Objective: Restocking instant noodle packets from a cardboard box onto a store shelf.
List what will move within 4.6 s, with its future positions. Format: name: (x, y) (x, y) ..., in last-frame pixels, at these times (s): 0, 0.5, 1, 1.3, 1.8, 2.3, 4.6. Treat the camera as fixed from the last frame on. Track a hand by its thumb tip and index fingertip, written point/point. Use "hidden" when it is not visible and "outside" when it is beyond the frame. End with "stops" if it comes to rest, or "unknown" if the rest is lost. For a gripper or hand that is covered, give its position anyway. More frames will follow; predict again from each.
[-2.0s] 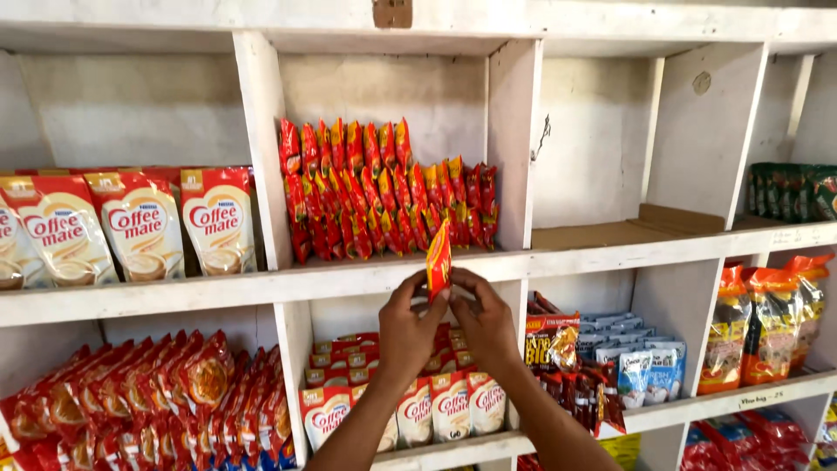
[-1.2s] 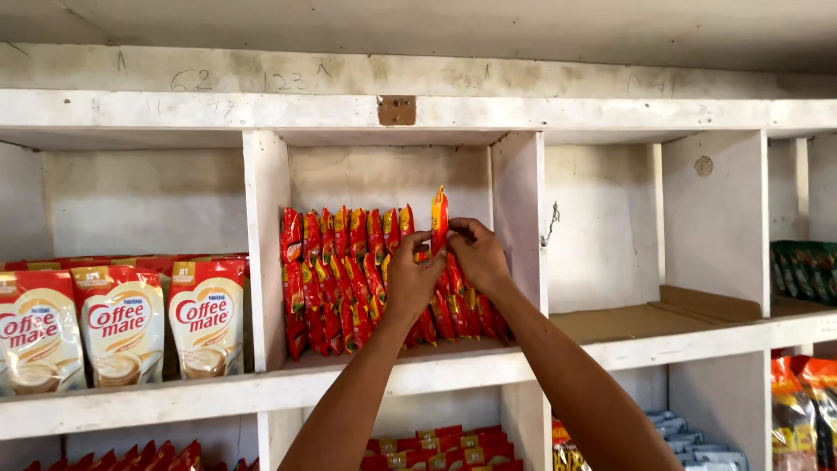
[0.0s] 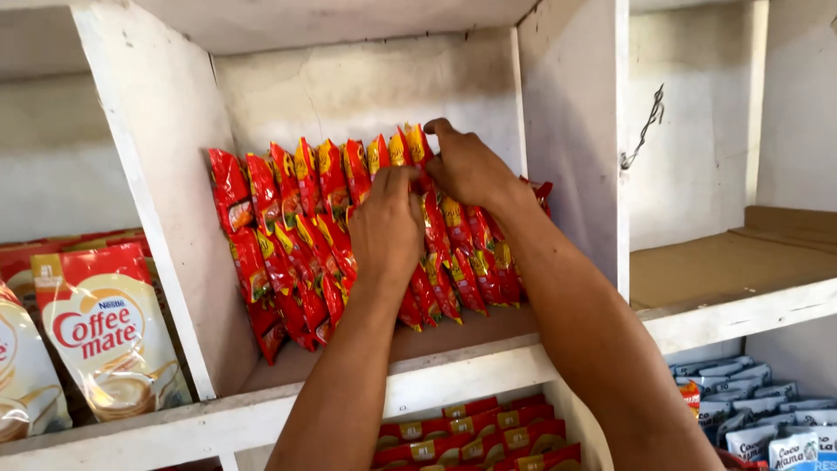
left hand: (410, 193)/(412, 175) (400, 193)/(402, 181) (396, 194)/(396, 184) (396, 196)/(395, 186) (398, 195)/(395, 184) (399, 196)/(394, 187) outside
right hand: (435, 165)/(435, 126) (435, 162)/(428, 146) (441, 168)/(435, 158) (446, 165)/(437, 156) (441, 167)/(426, 158) (448, 157)/(436, 152) outside

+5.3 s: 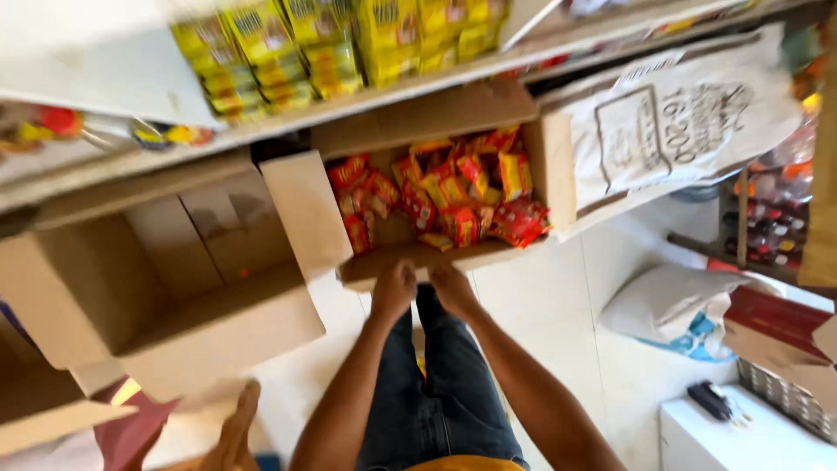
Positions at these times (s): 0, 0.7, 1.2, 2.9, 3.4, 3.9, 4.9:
red and yellow Ho-Mi noodle packet: hidden (417, 78) (410, 95) (443, 331) (443, 330) (443, 328) (484, 386)
left hand: (414, 269)/(412, 264) (411, 89)/(401, 73) (392, 99)/(400, 97) (369, 324)/(381, 306) unknown
right hand: (434, 275)/(432, 273) (433, 93)/(436, 70) (417, 112)/(421, 88) (496, 293)/(504, 262) unknown

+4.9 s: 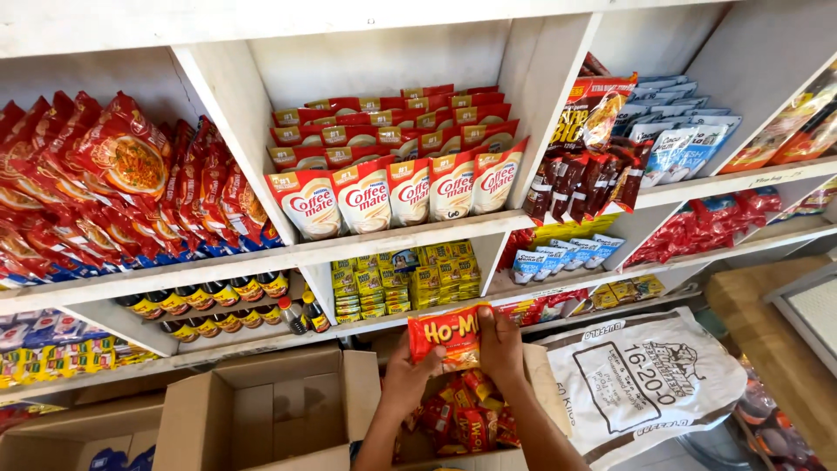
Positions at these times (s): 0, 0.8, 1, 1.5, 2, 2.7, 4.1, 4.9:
red and yellow Ho-Mi noodle packet: (449, 338) (449, 224) (456, 153) outside outside outside outside outside
left hand: (432, 343)/(431, 332) (443, 259)/(438, 241) (454, 202)/(444, 178) outside outside outside outside outside
right hand: (482, 309)/(471, 318) (465, 267)/(467, 244) (477, 202)/(479, 177) outside outside outside outside outside

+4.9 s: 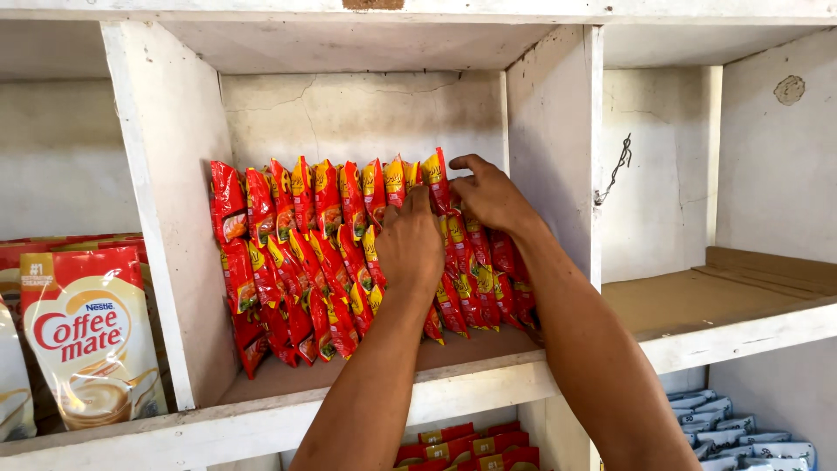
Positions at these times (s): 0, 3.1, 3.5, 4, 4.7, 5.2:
left hand: (429, 214)/(420, 194) outside outside outside outside outside
right hand: (455, 189)/(452, 168) outside outside outside outside outside

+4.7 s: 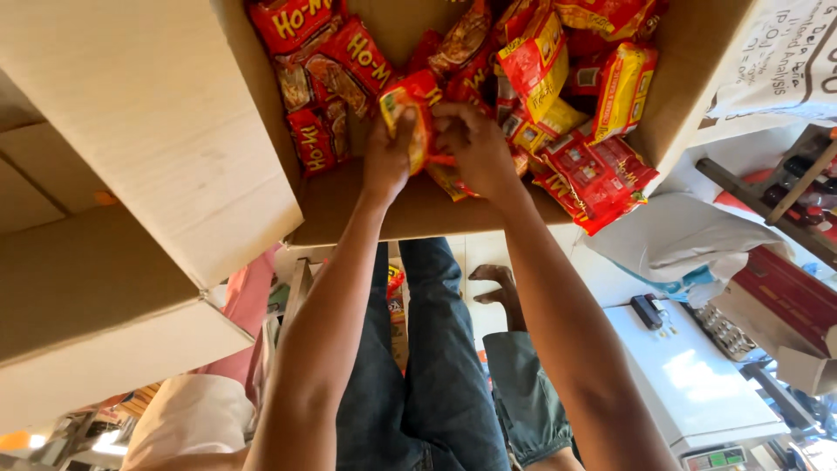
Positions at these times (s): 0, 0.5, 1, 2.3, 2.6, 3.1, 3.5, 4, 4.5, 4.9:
red and yellow Ho-Mi noodle packet: (411, 115) (407, 249) (399, 407) outside outside hidden hidden hidden hidden hidden
left hand: (414, 113)/(419, 114) (383, 228)/(390, 237) (377, 383)/(384, 367) unknown
right hand: (446, 132)/(437, 114) (425, 207)/(428, 205) (403, 347)/(429, 344) outside unknown

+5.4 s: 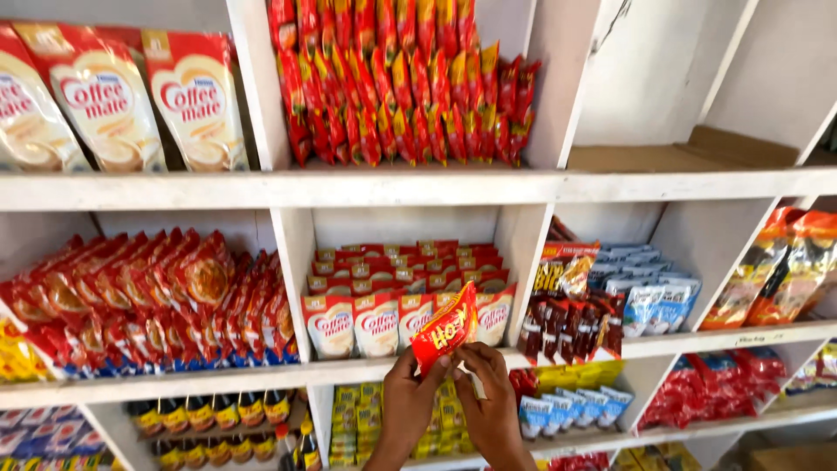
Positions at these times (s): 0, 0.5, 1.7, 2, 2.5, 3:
red and yellow Ho-Mi noodle packet: (445, 328) (468, 228) (493, 13) (484, 14) (482, 26) (483, 30)
left hand: (444, 360)/(442, 348) (472, 263)/(461, 246) (496, 48)/(484, 25) (495, 55)/(483, 28) (476, 42)/(474, 15) (466, 48)/(464, 19)
right hand: (458, 374)/(460, 350) (483, 266)/(482, 248) (506, 29)/(507, 21) (501, 28)/(499, 19) (494, 37)/(491, 29) (495, 41)/(492, 36)

